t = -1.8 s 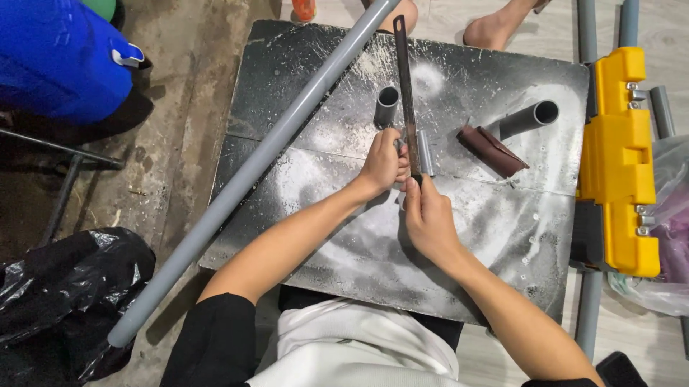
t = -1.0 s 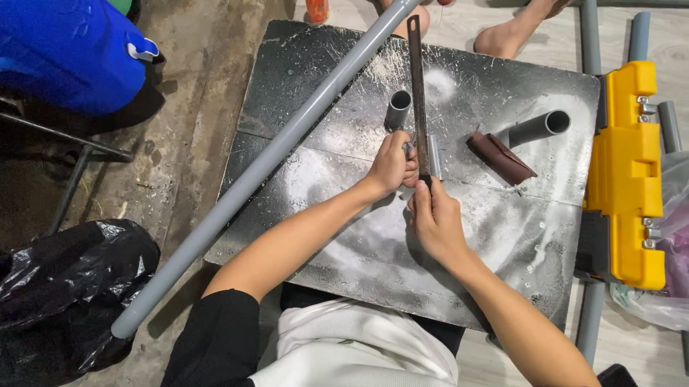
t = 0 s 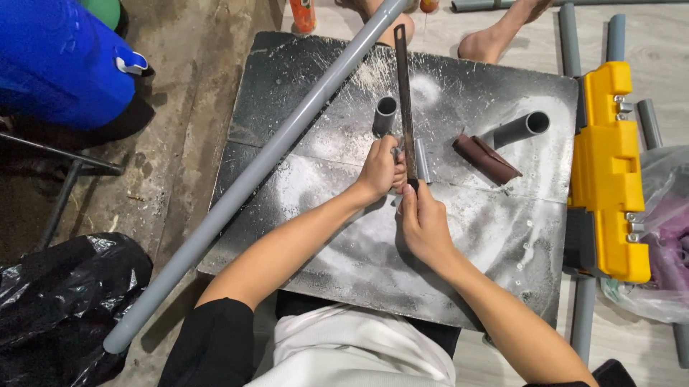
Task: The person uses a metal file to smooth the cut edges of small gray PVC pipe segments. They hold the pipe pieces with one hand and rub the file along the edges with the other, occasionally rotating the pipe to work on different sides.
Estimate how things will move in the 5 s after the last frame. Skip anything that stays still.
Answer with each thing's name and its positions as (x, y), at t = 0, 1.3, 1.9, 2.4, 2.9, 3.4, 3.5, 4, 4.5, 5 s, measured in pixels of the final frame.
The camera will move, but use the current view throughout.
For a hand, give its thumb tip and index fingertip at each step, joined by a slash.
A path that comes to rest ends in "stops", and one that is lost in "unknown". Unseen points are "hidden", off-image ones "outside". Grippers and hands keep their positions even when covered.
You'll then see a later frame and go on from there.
long flat metal file: (406, 108) (410, 102) (399, 121) (398, 116) (397, 117) (401, 113) stops
small gray PVC piece: (395, 154) (398, 151) (391, 142) stops
left hand: (398, 139)/(401, 161) (404, 136)/(405, 157) (388, 125)/(395, 144) (394, 124)/(397, 144) (390, 122)/(394, 140) (394, 127)/(397, 146) stops

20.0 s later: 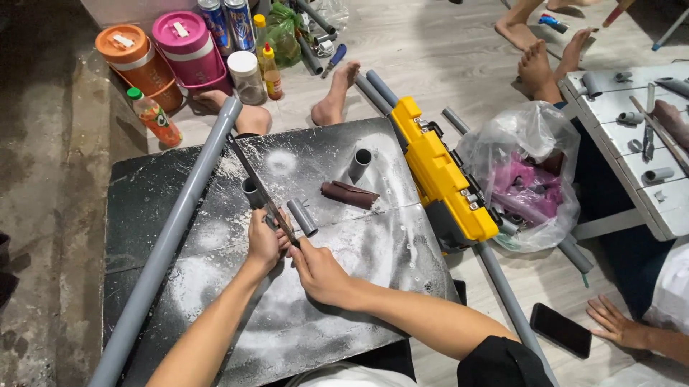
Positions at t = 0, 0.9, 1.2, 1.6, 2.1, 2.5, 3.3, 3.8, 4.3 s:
long flat metal file: (263, 190) (260, 187) (265, 189) (262, 187) (264, 185) (270, 184) (265, 176) (254, 191) (259, 186)
small gray PVC piece: (270, 221) (268, 224) (272, 224) (273, 223) (282, 223) (291, 233) (284, 226) (270, 221) (272, 222)
left hand: (269, 204)/(277, 221) (267, 209)/(271, 224) (272, 208)/(280, 224) (272, 206)/(281, 221) (281, 208)/(290, 223) (289, 217)/(297, 235) (284, 211)/(289, 228) (270, 205)/(274, 225) (269, 204)/(279, 220)

